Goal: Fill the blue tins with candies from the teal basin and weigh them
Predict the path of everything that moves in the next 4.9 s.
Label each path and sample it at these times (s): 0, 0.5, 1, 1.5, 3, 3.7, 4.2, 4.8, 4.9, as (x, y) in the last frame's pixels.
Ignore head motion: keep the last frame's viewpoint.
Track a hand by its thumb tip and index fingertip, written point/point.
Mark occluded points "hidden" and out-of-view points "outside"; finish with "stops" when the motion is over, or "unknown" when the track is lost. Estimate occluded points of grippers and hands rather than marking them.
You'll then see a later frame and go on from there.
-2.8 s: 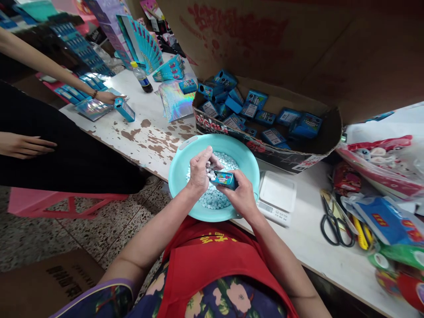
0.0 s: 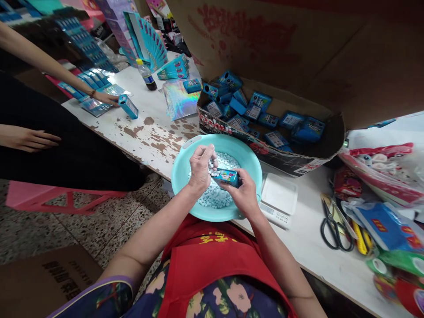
blue candy tin: (226, 178) (238, 177) (294, 185) (296, 188) (265, 176) (290, 191) stops
left hand: (215, 145)/(211, 155) (206, 141)/(203, 154) (213, 167)/(206, 175) (206, 161)/(208, 167) (213, 178)/(210, 178) (210, 189)/(210, 182) (210, 191)/(210, 183) (203, 195)/(202, 195) (203, 193)/(202, 197)
right hand: (221, 183)/(227, 174) (231, 183)/(241, 172) (295, 190)/(310, 184) (295, 190)/(309, 186) (269, 181)/(280, 171) (298, 198)/(310, 190) (327, 214)/(321, 209) (323, 209)/(315, 203) (310, 202)/(313, 196)

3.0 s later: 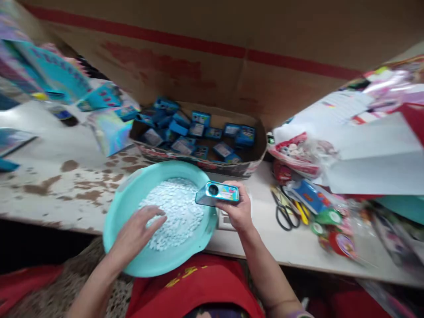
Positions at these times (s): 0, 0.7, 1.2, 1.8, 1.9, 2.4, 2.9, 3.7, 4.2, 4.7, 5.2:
blue candy tin: (218, 193) (247, 195) (247, 194) (247, 194) (248, 195) (232, 200) (187, 207) (68, 161) (40, 179) stops
blue candy tin: (182, 119) (182, 119) (182, 119) (182, 119) (182, 119) (182, 119) (182, 119) (181, 124) (217, 121) (214, 199) (194, 177)
teal plastic basin: (161, 218) (161, 218) (161, 218) (161, 218) (161, 218) (161, 218) (161, 218) (161, 218) (165, 215) (142, 231) (129, 219)
left hand: (166, 215)/(165, 215) (171, 225)/(172, 214) (172, 227)/(172, 215) (165, 235)/(165, 234) (164, 233)/(164, 237) (187, 206)/(190, 205) (180, 214)/(186, 194) (79, 158)/(54, 157) (134, 209)/(132, 201) (105, 237)/(100, 227) (96, 238)/(92, 229)
right hand: (217, 203)/(226, 187) (251, 203)/(260, 191) (276, 207)/(273, 203) (272, 204)/(267, 200) (261, 202)/(264, 195) (225, 208)/(232, 195) (185, 216)/(191, 196) (181, 139)/(176, 121) (215, 129)/(222, 119) (221, 200)/(213, 193) (200, 183)/(194, 177)

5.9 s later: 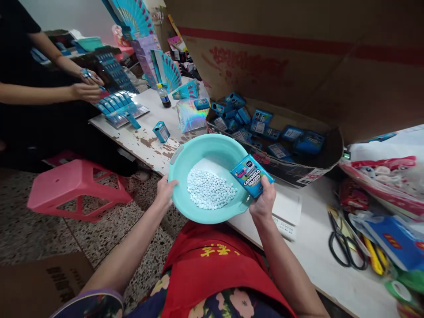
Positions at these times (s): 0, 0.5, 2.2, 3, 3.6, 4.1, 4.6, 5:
blue candy tin: (252, 176) (252, 166) (238, 193) (245, 174) (264, 183) (232, 178) (222, 177) (223, 176)
teal plastic basin: (210, 178) (219, 178) (211, 178) stops
left hand: (180, 182)/(178, 175) (185, 184)/(179, 166) (233, 200)/(230, 197) (235, 197)/(235, 195) (209, 162)/(214, 165) (202, 149)/(201, 158) (214, 149)/(212, 154) (217, 150)/(213, 155)
right hand: (266, 175)/(263, 173) (261, 164)/(260, 165) (228, 198)/(238, 192) (241, 170)/(250, 170) (288, 171)/(259, 166) (227, 177)/(235, 167) (214, 179)/(220, 172) (214, 181)/(220, 172)

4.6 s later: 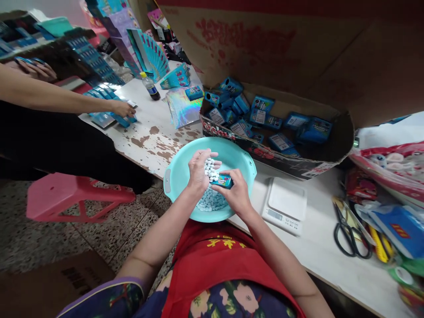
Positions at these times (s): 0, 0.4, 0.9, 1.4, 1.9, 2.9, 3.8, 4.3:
blue candy tin: (222, 181) (224, 180) (223, 179) (224, 180) (241, 173) (230, 177) (220, 184) (223, 182)
left hand: (211, 150)/(209, 156) (214, 152)/(210, 156) (215, 152)/(212, 164) (220, 152)/(219, 159) (231, 185)/(230, 184) (212, 167)/(208, 176) (212, 150)/(211, 159) (212, 151)/(214, 159)
right hand: (214, 182)/(219, 174) (214, 184)/(220, 174) (214, 184)/(220, 173) (215, 184)/(221, 173) (235, 174)/(245, 166) (223, 179)/(230, 171) (212, 188)/(217, 178) (215, 189)/(220, 177)

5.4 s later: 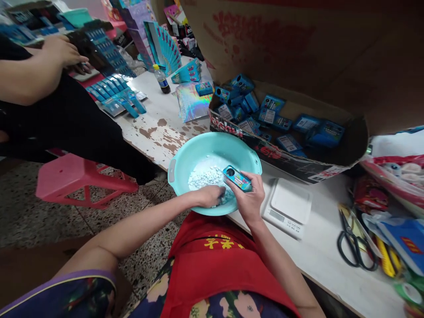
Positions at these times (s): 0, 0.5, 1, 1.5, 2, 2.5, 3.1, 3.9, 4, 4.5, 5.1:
blue candy tin: (237, 179) (226, 178) (220, 177) (250, 188) (299, 199) (297, 198) (297, 198) (255, 181) (238, 179) (230, 176) (232, 175)
left hand: (221, 203)/(224, 200) (204, 150)/(203, 160) (209, 143)/(207, 157) (218, 162)/(213, 166) (222, 189)/(221, 181) (218, 191)/(217, 182) (221, 198)/(218, 196) (218, 140)/(217, 153) (223, 134)/(220, 150) (223, 138)/(221, 152) (232, 146)/(234, 153)
right hand: (231, 179)/(240, 172) (219, 181)/(226, 173) (214, 180)/(219, 171) (245, 193)/(257, 180) (300, 198)/(314, 192) (357, 237)/(364, 237) (354, 240)/(359, 240) (256, 189)/(261, 179) (237, 185)/(242, 175) (227, 182)/(232, 175) (228, 182)/(234, 175)

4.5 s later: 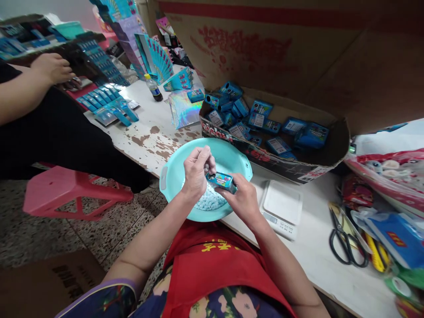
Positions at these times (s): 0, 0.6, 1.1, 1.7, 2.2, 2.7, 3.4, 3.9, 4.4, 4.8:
blue candy tin: (221, 181) (223, 180) (292, 196) (295, 203) (295, 203) (296, 205) (238, 173) (273, 180) (297, 202) (294, 201)
left hand: (209, 145)/(209, 159) (217, 153)/(220, 159) (214, 178)/(212, 177) (206, 200)/(205, 200) (208, 178)/(207, 177) (213, 197)/(212, 191) (213, 161)/(221, 162) (215, 169)/(218, 168) (215, 184)/(216, 182) (212, 187)/(211, 183)
right hand: (217, 187)/(222, 180) (218, 187)/(224, 180) (286, 200)/(295, 194) (336, 222)/(351, 216) (332, 223)/(335, 219) (298, 216)/(316, 206) (242, 177)/(239, 166) (269, 185)/(279, 179) (295, 206)/(307, 203) (355, 231)/(359, 231)

